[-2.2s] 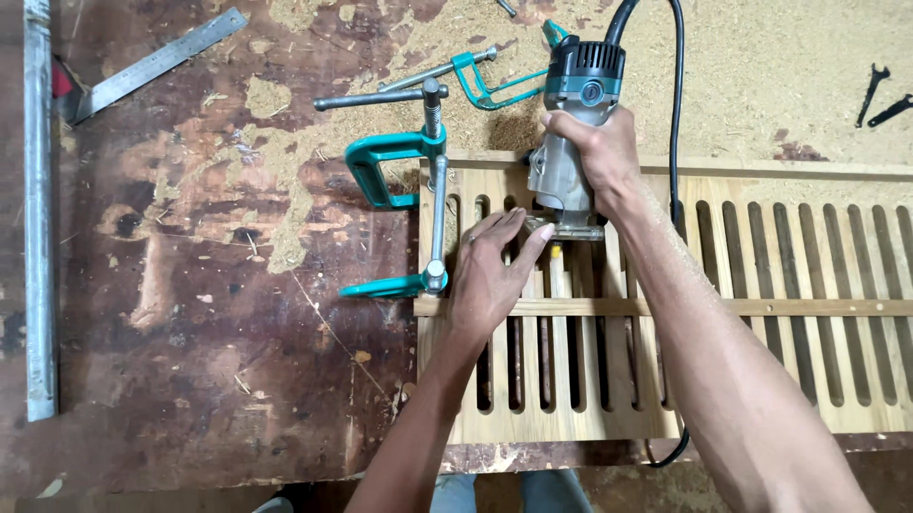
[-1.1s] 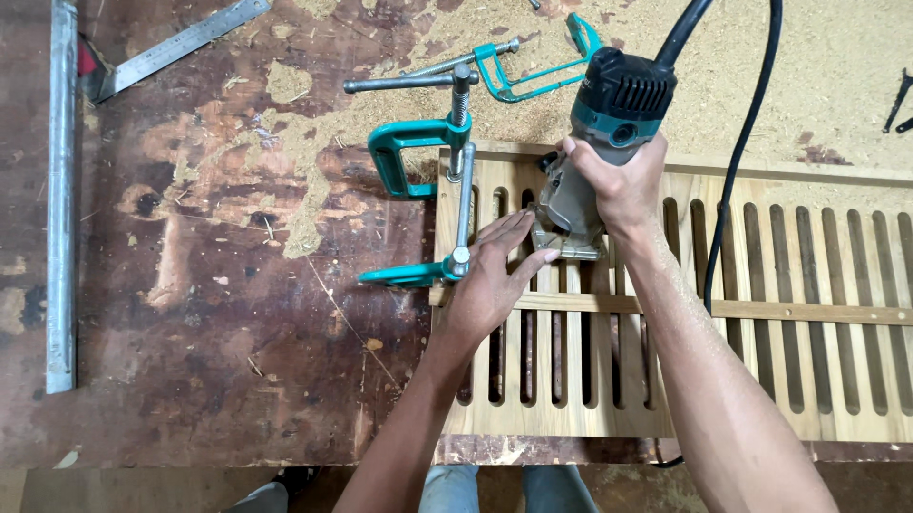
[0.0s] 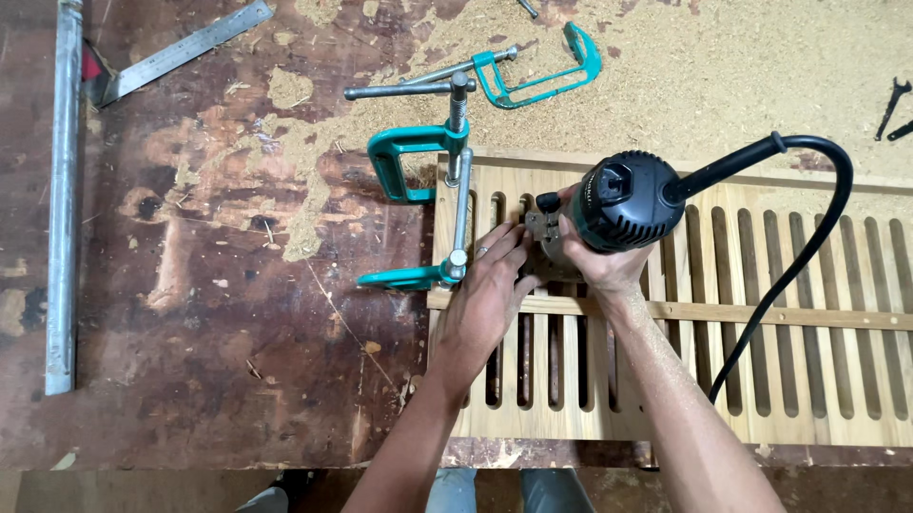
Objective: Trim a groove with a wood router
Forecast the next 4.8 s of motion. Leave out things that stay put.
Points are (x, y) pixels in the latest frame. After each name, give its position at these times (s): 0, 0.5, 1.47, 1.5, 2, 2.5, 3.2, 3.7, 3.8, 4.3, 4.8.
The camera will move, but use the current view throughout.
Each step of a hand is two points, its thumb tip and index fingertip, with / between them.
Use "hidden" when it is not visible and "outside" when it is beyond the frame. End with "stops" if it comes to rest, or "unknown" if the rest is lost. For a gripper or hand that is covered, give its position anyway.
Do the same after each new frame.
teal and black corded trim router: (606, 214) (606, 213) (602, 192) (601, 190) (601, 173) (603, 160) (613, 162) (614, 172) (614, 174) (611, 193) (610, 216)
left hand: (541, 284)/(535, 235) (536, 283)/(532, 236) (534, 263)/(525, 220) (534, 264)/(525, 218) (532, 246)/(526, 216) (533, 234)/(524, 195) (560, 244)/(536, 196) (565, 332)/(533, 211) (564, 327)/(535, 218) (562, 321)/(532, 222) (562, 319)/(533, 234)
right hand: (546, 210)/(563, 199) (549, 217)/(565, 199) (545, 195)/(558, 179) (545, 194)/(557, 179) (544, 180)/(557, 165) (547, 170)/(565, 147) (566, 191)/(587, 161) (559, 201)/(588, 166) (557, 203)/(587, 167) (555, 226)/(584, 191) (554, 240)/(584, 206)

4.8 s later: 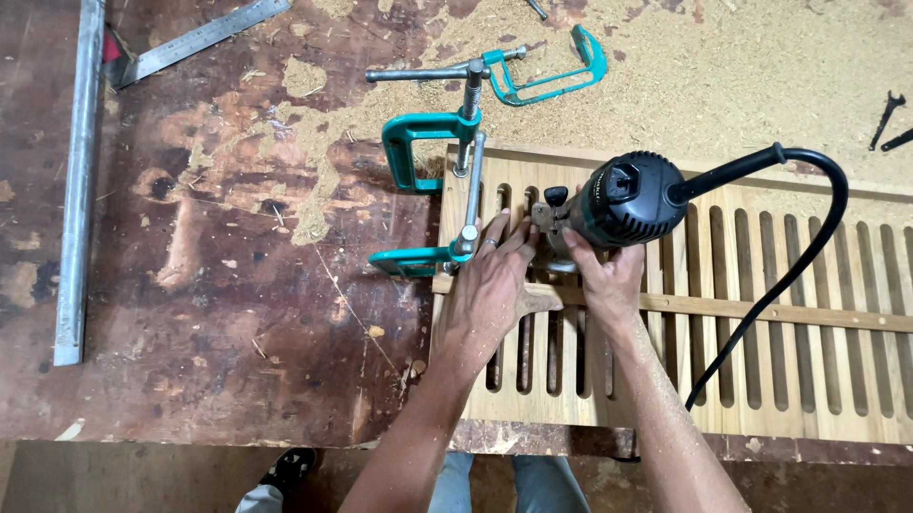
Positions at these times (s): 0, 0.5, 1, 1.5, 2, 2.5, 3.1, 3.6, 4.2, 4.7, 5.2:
teal and black corded trim router: (613, 211) (621, 219) (621, 202) (616, 220) (617, 230) (608, 231) (609, 201) (613, 171) (615, 158) (619, 163) (617, 211)
left hand: (564, 310)/(538, 228) (567, 308)/(546, 261) (561, 313)/(546, 286) (548, 317)/(533, 207) (545, 315)/(538, 215) (545, 313)/(532, 221) (552, 315)/(531, 208) (548, 318)/(532, 221) (555, 319)/(530, 217) stops
right hand: (559, 233)/(589, 201) (557, 242)/(584, 206) (565, 230)/(590, 200) (553, 241)/(582, 204) (561, 254)/(581, 213) (551, 253)/(569, 209) (555, 222)/(578, 178) (557, 196)/(580, 153) (561, 181)/(582, 141) (567, 177)/(599, 141) (555, 224)/(587, 187)

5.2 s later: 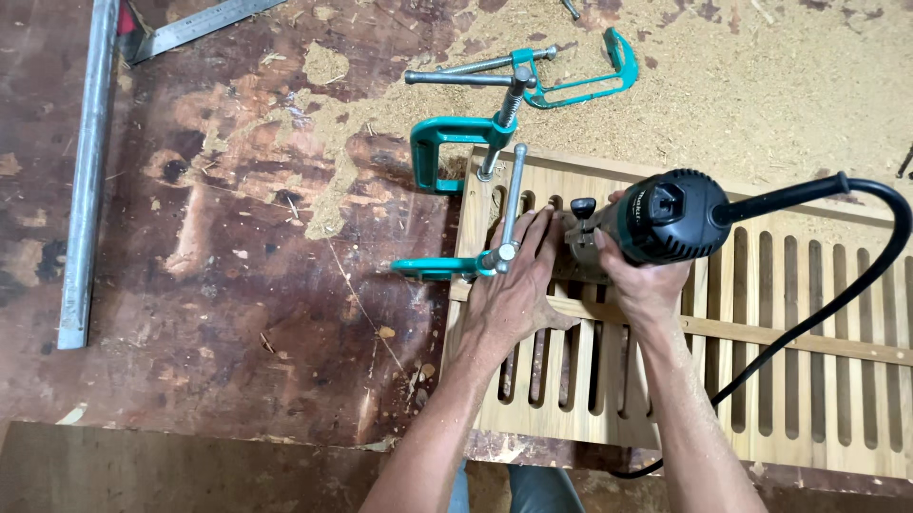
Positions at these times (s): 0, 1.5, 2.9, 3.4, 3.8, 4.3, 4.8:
teal and black corded trim router: (651, 227) (650, 167) (651, 201) (645, 166) (640, 146) (615, 146) (604, 145)
left hand: (575, 331)/(559, 223) (572, 332)/(557, 215) (593, 323)/(569, 222) (585, 322)/(564, 214) (588, 323)/(568, 208) (562, 237)/(551, 211) (553, 235)/(535, 207)
right hand: (584, 236)/(621, 199) (592, 173)/(632, 143) (598, 207)/(617, 193) (606, 161)/(623, 161) (609, 129)/(620, 125) (586, 128)/(610, 114) (574, 129)/(605, 113)

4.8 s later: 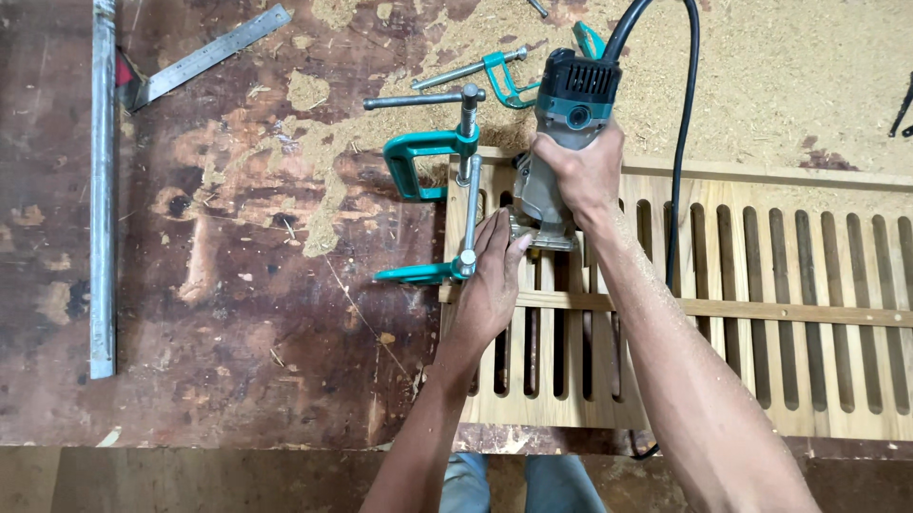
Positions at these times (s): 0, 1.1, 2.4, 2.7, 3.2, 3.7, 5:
teal and black corded trim router: (565, 148) (571, 214) (567, 214) (571, 203) (574, 179) (575, 165) (576, 211)
left hand: (524, 239)/(509, 213) (540, 299)/(505, 260) (550, 315)/(502, 258) (555, 313)/(499, 249) (565, 303)/(503, 238) (543, 268)/(490, 198) (543, 324)/(496, 216)
right hand: (534, 136)/(563, 117) (521, 221)/(540, 206) (514, 231)/(536, 195) (511, 221)/(535, 186) (523, 204)/(545, 171) (518, 188)/(539, 154) (516, 230)/(545, 199)

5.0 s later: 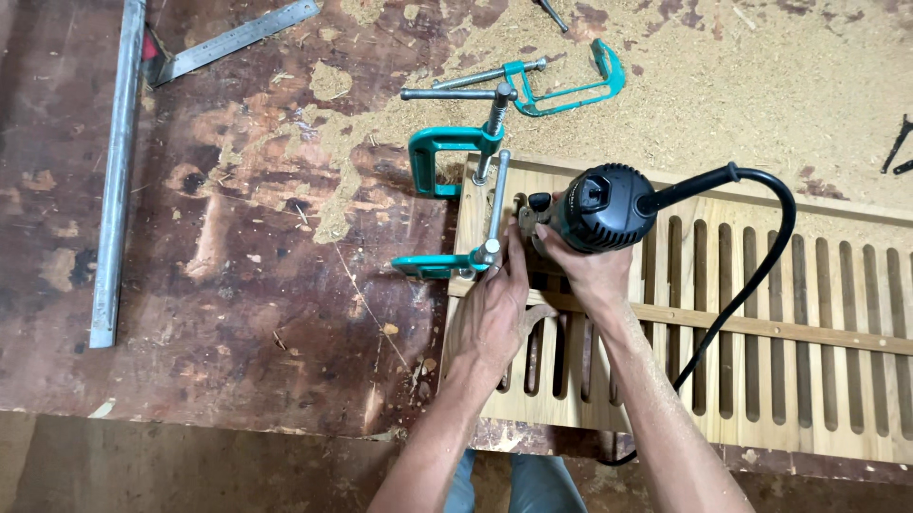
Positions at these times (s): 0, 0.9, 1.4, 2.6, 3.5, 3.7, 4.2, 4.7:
teal and black corded trim router: (591, 217) (592, 199) (591, 224) (586, 241) (589, 182) (591, 173) stops
left hand: (552, 323)/(514, 215) (535, 320)/(510, 283) (539, 312)/(518, 272) (532, 314)/(510, 276) (551, 312)/(507, 224) (569, 303)/(515, 225) (537, 259)/(518, 213) (526, 260)/(520, 222)
right hand: (531, 231)/(561, 203) (534, 214)/(562, 183) (530, 235)/(559, 208) (524, 249)/(549, 218) (532, 196)/(555, 169) (534, 188)/(558, 160) (532, 186)/(556, 159) (529, 179)/(552, 154)

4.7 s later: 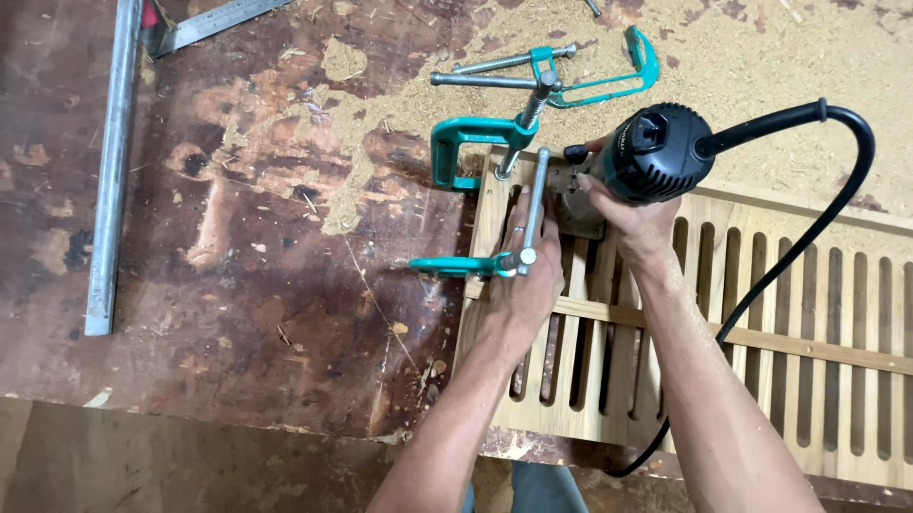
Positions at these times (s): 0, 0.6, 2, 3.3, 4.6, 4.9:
teal and black corded trim router: (639, 167) (629, 219) (627, 145) (593, 143) (592, 208) (592, 208)
left hand: (551, 260)/(547, 219) (551, 294)/(543, 274) (543, 318)/(527, 289) (521, 242)/(521, 216) (506, 272)/(509, 248) (506, 269)/(510, 248)
right hand: (567, 176)/(594, 150) (563, 222)/(588, 200) (589, 133)/(604, 130) (555, 127)/(570, 125) (537, 211)/(556, 201) (532, 208)/(553, 198)

